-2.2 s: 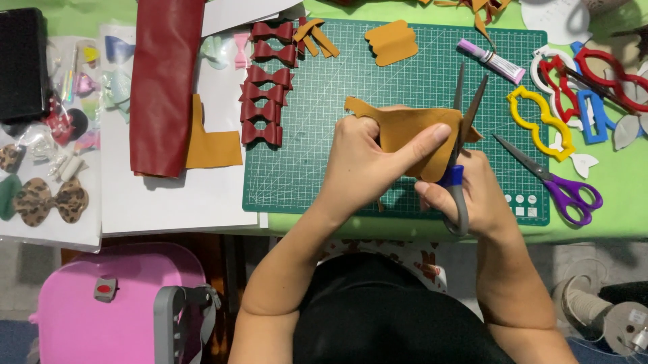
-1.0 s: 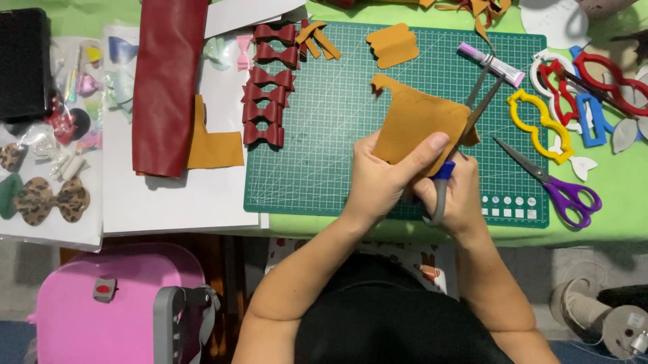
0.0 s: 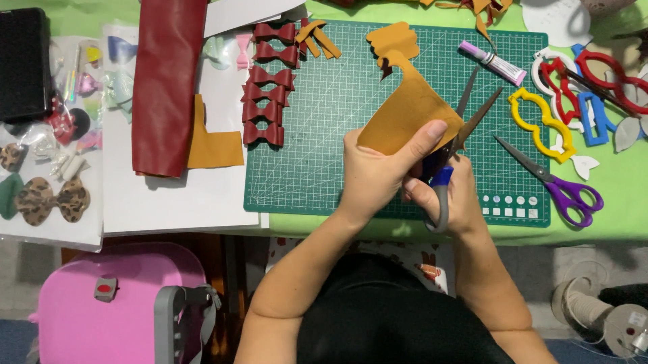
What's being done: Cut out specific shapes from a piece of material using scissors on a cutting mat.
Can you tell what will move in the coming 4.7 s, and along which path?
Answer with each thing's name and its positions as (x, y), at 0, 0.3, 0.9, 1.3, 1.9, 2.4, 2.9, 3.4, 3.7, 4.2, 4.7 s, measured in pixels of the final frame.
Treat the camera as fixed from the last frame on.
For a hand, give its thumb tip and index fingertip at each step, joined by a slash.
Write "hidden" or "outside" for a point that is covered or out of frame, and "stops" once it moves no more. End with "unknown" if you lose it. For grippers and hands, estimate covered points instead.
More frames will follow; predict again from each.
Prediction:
blue and gray handled scissors: (450, 155) (451, 157) (450, 159) (453, 165) (455, 170) (456, 166) (461, 170) (461, 174) (464, 176) (465, 176) (457, 178)
mustard yellow faux leather sheet: (410, 118) (412, 118) (411, 117) (414, 116) (417, 116) (421, 116) (426, 121) (433, 121) stops
left hand: (441, 121)/(425, 152) (440, 126)/(428, 148) (437, 133)/(427, 144) (432, 123)/(429, 129) (430, 125)/(422, 136) (442, 125)/(421, 149) (439, 126)/(435, 126) (433, 115)/(404, 155) (435, 118)/(409, 155) (438, 126)/(420, 151) (457, 135)/(442, 141)
right hand: (401, 186)/(407, 185) (400, 196)/(411, 191) (406, 197)/(416, 188) (410, 200)/(422, 198) (414, 202)/(427, 201) (418, 203)/(429, 196) (429, 208)/(442, 208) (434, 212)/(449, 212) (441, 213)/(457, 214) (447, 215)/(460, 213) (418, 207)/(426, 212)

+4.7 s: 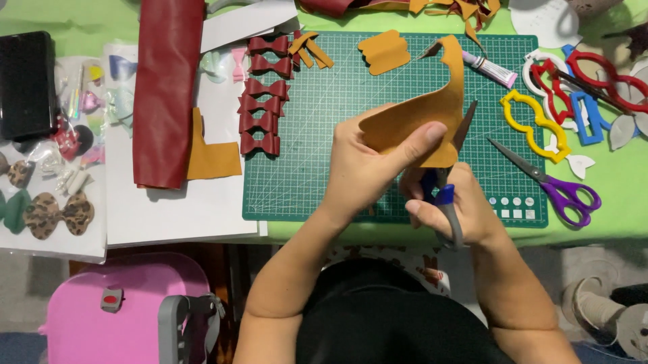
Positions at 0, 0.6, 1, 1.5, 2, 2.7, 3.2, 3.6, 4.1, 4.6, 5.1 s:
blue and gray handled scissors: (444, 176) (439, 182) (441, 181) (446, 180) (451, 175) (452, 172) (458, 178) (456, 173) (439, 187) (443, 175) (442, 173)
mustard yellow faux leather sheet: (415, 124) (415, 137) (408, 136) (404, 137) (409, 139) (406, 137) (412, 143) (418, 147) (413, 147) (403, 145) (397, 141)
left hand: (436, 134)/(425, 140) (436, 144)/(423, 154) (424, 140)/(416, 156) (418, 139)/(410, 152) (424, 143)/(413, 159) (424, 143)/(411, 158) (428, 148)/(417, 156) (432, 148)/(430, 153) (425, 146)/(418, 150) (415, 142)/(417, 144) (409, 136)/(408, 143)
right hand: (408, 205)/(417, 211) (399, 197)/(397, 205) (405, 202)/(403, 211) (414, 202)/(422, 204) (417, 209)/(428, 205) (422, 209)/(442, 207) (442, 215)/(454, 211) (414, 209)/(414, 202) (401, 196)/(395, 154) (400, 203)/(406, 205) (407, 202)/(422, 208)

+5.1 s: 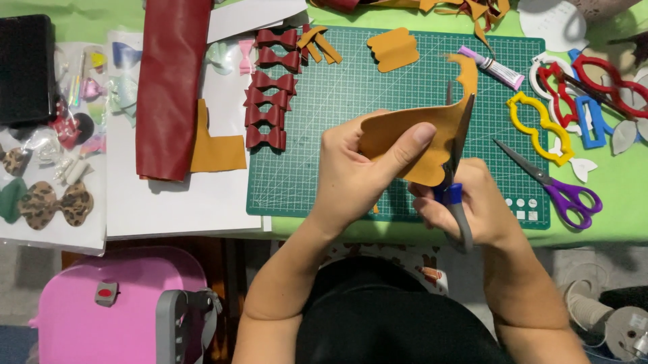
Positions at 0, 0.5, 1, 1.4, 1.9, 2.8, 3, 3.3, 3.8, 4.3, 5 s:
blue and gray handled scissors: (452, 172) (456, 170) (462, 174) (466, 176) (475, 152) (463, 158) (466, 152) (468, 144) (464, 142) (465, 145) (461, 152)
mustard yellow faux leather sheet: (411, 139) (419, 141) (419, 143) (420, 148) (440, 165) (432, 158) (432, 160) (436, 165) (437, 174) (439, 176) (428, 168)
left hand: (425, 133)/(420, 141) (437, 139)/(436, 138) (436, 144)/(436, 139) (441, 149)/(442, 145) (446, 143)/(444, 142) (441, 143)/(459, 113) (443, 146)/(451, 94) (439, 138)/(437, 144) (438, 144)/(428, 157) (440, 147)/(431, 159) (432, 138)/(433, 148)
right hand: (415, 201)/(429, 207) (423, 205)/(434, 203) (435, 209)/(453, 205) (447, 213)/(459, 208) (426, 205)/(430, 205) (409, 203)/(408, 210) (411, 204)/(405, 200) (409, 199)/(402, 195) (406, 193)/(400, 191) (407, 200)/(401, 198) (412, 201)/(413, 218)

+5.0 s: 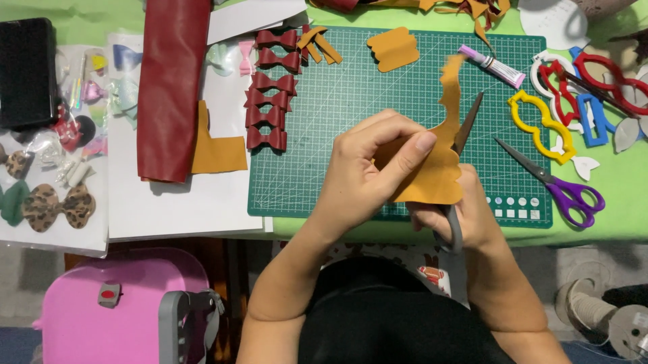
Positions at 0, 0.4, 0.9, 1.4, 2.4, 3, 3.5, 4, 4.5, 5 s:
blue and gray handled scissors: (459, 154) (464, 155) (459, 166) (460, 170) (450, 158) (451, 154) (453, 158) (456, 157) (455, 160) (457, 163)
mustard yellow faux leather sheet: (425, 170) (423, 171) (418, 170) (411, 165) (409, 136) (408, 126) (403, 121) stops
left hand: (429, 140)/(430, 150) (440, 142)/(440, 141) (437, 140)/(436, 145) (440, 145)/(438, 92) (443, 140)/(433, 155) (459, 125)/(437, 146) (445, 121)/(431, 153) (446, 132)/(430, 156) (438, 140)/(411, 159) (440, 145)/(392, 162)
right hand: (410, 202)/(412, 220) (414, 201)/(409, 179) (422, 206)/(424, 215) (430, 207)/(449, 210) (403, 175)/(413, 185) (399, 179)/(404, 176) (415, 194)/(426, 193) (416, 193)/(425, 187) (420, 198)/(435, 197) (436, 201)/(447, 200)

